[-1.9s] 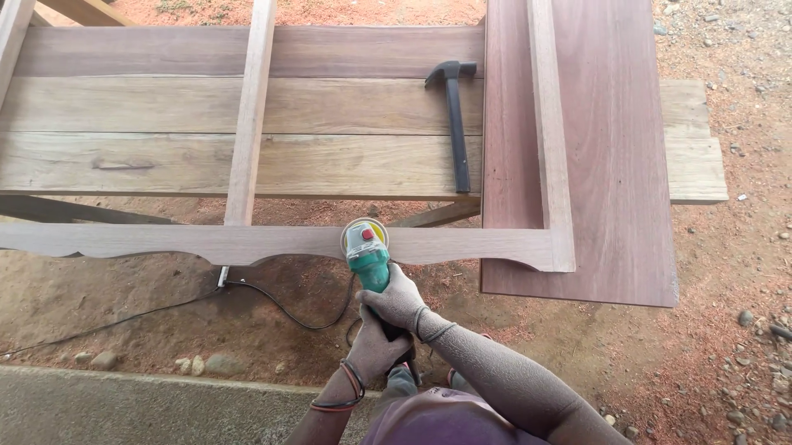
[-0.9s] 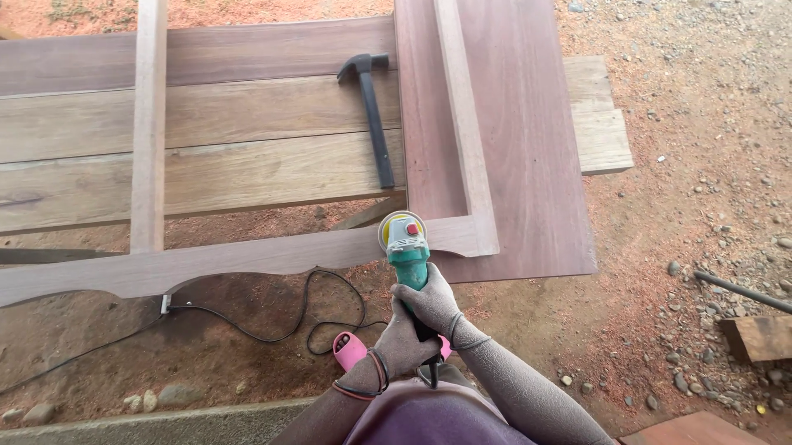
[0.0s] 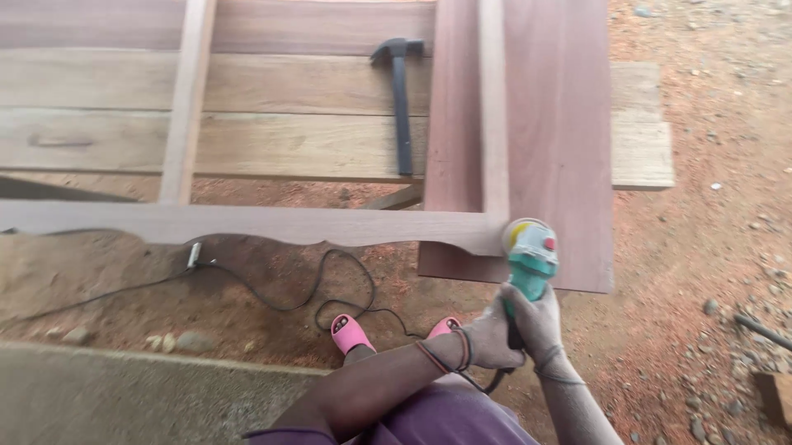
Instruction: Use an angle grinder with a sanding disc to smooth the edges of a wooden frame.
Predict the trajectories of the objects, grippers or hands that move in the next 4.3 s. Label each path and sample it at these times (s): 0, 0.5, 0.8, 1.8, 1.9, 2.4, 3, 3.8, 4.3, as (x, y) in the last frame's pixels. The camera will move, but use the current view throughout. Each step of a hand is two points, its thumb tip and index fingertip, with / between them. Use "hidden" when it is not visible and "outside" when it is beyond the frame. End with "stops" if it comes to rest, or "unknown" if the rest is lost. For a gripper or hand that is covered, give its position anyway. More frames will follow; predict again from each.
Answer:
green angle grinder with sanding disc: (528, 278) (377, 249) (273, 247) (279, 250) (293, 250) (365, 256) (445, 270) (237, 262) (259, 267)
left hand: (520, 356)/(504, 293) (381, 328)/(361, 273) (295, 315)/(276, 274) (301, 317)/(278, 277) (315, 319)/(292, 277) (372, 328)/(357, 285) (431, 347)/(417, 284) (261, 323)/(235, 286) (279, 332)/(258, 294)
right hand: (508, 287)/(519, 283) (354, 266)/(377, 252) (252, 263)/(282, 244) (254, 267)/(285, 250) (267, 267)/(298, 251) (340, 268)/(366, 255) (420, 277)/(437, 272) (214, 279)/(249, 261) (232, 286)/(266, 266)

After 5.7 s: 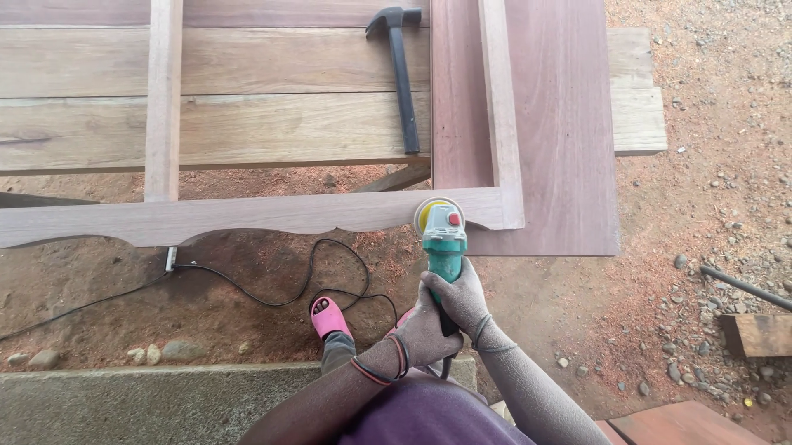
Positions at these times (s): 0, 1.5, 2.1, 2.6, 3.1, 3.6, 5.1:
green angle grinder with sanding disc: (444, 261) (152, 261) (210, 267) (263, 263) (188, 264) (226, 266) (425, 261)
left hand: (456, 339)/(418, 276) (182, 330)/(162, 288) (225, 343)/(207, 292) (251, 343)/(242, 280) (216, 332)/(193, 293) (238, 340)/(218, 288) (364, 348)/(393, 289)
right hand: (425, 276)/(442, 262) (120, 282)/(162, 258) (180, 287)/(215, 266) (243, 278)/(269, 263) (157, 284)/(194, 260) (201, 286)/(234, 263) (422, 261)/(429, 256)

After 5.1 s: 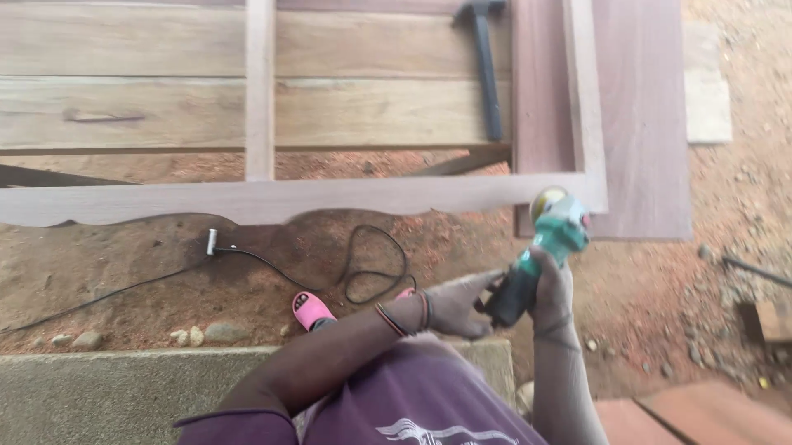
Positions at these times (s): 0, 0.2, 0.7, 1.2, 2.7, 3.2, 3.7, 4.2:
green angle grinder with sanding disc: (542, 251) (559, 243) (563, 236) (556, 244) (601, 243) (673, 188) (653, 143) (658, 144)
left hand: (494, 331)/(508, 277) (497, 309)/(501, 262) (499, 300)/(503, 274) (479, 325)/(484, 268) (371, 260)/(368, 220) (382, 262)/(352, 209) (363, 295)/(321, 260) (366, 288)/(320, 254)
right hand: (536, 250)/(535, 245) (558, 236)/(548, 233) (565, 230)/(551, 226) (554, 240)/(541, 229) (579, 241)/(594, 231) (643, 199)/(684, 190) (628, 156)/(668, 145) (630, 160)/(669, 158)

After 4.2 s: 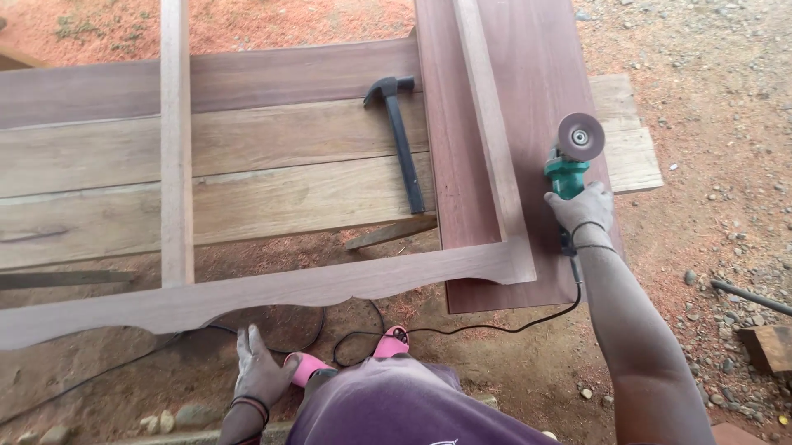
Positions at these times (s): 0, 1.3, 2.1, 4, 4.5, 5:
wooden frame with scalloped edge: (176, 138) (144, 130) (125, 151) hidden (39, 303) (50, 301)
left hand: (296, 358)/(247, 328) (243, 314)/(187, 279) (215, 343)/(139, 327) unknown
right hand: (544, 202)/(584, 195) (487, 224)/(525, 206) (504, 250)/(499, 240) (475, 188)/(472, 187) (421, 246)/(431, 229) (463, 251)/(474, 231)

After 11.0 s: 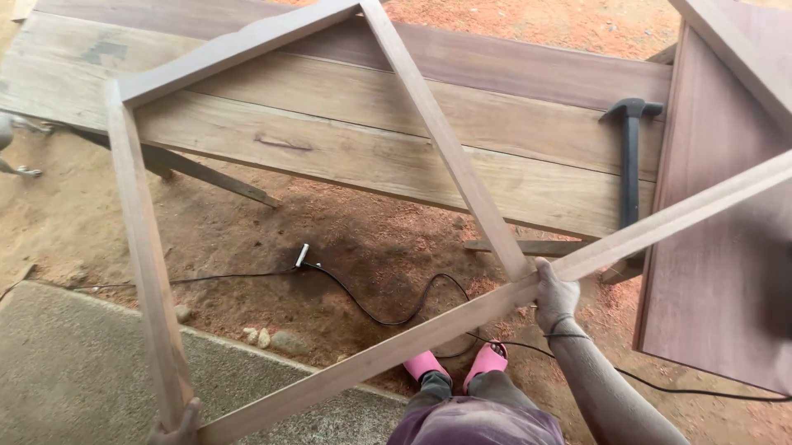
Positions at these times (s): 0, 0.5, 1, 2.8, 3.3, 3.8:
wooden frame with scalloped edge: (439, 130) (434, 122) (418, 128) (385, 135) (394, 151) (414, 134)
right hand: (541, 259)/(545, 262) (540, 255)/(525, 265) (563, 247)/(550, 251) (574, 295)/(563, 313) (572, 324)/(566, 337) (566, 325)/(553, 342)

